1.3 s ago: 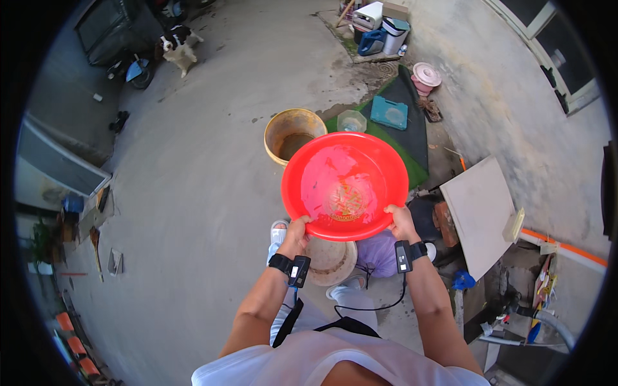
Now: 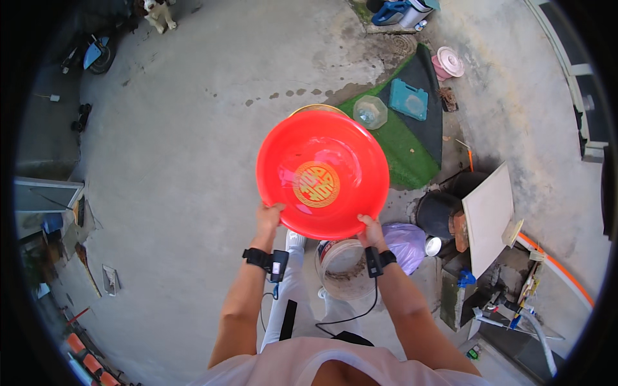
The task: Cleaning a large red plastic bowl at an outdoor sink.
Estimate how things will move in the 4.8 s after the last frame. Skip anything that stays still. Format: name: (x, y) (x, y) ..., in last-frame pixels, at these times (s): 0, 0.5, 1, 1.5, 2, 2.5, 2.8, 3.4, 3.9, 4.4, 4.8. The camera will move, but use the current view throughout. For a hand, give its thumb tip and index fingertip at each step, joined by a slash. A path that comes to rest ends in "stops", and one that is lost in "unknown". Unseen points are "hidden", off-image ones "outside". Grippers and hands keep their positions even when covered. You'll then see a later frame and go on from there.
large red plastic bowl: (323, 175) (358, 146) (350, 122) (313, 131) (427, 203) (447, 321) (467, 309) (493, 254) stops
left hand: (283, 201)/(281, 196) (326, 190)/(328, 190) (357, 184)/(361, 182) (319, 186)/(315, 182) (362, 219)/(358, 217) (401, 302)/(402, 297) (431, 292)/(432, 287) (464, 238)/(461, 239) (470, 281)/(462, 281) (474, 292)/(471, 295) (475, 295)/(475, 297)
right hand: (360, 215)/(365, 200) (393, 159)/(403, 137) (321, 140)/(327, 99) (353, 159)/(358, 120) (434, 247)/(447, 232) (433, 338)/(431, 332) (421, 370)/(420, 368) (443, 355)/(438, 351) (465, 338)/(462, 335) (486, 304)/(490, 303) (481, 308)/(482, 306)

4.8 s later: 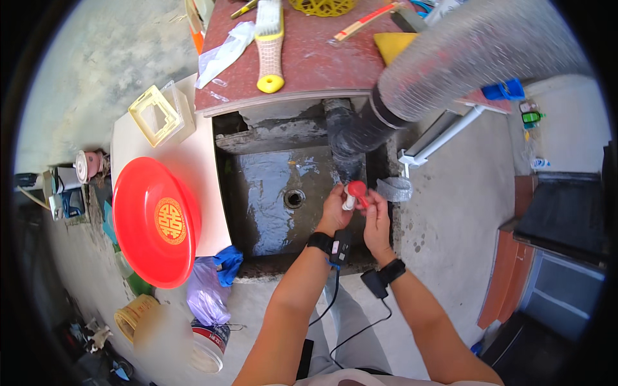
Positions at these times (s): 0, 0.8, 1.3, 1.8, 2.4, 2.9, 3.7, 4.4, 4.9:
left hand: (341, 183)/(348, 183) (353, 199)/(350, 203) (352, 210)/(351, 199) (347, 206)/(352, 204) (337, 227)/(331, 218) (286, 258)/(280, 248) (416, 251)/(416, 245) (517, 270)/(515, 257) (531, 266)/(528, 260)
right hand: (362, 206)/(363, 192) (343, 203)/(343, 199) (350, 190)/(345, 200) (369, 192)/(369, 182) (320, 266)/(325, 235) (420, 319)/(422, 311) outside outside (524, 344)/(523, 342)

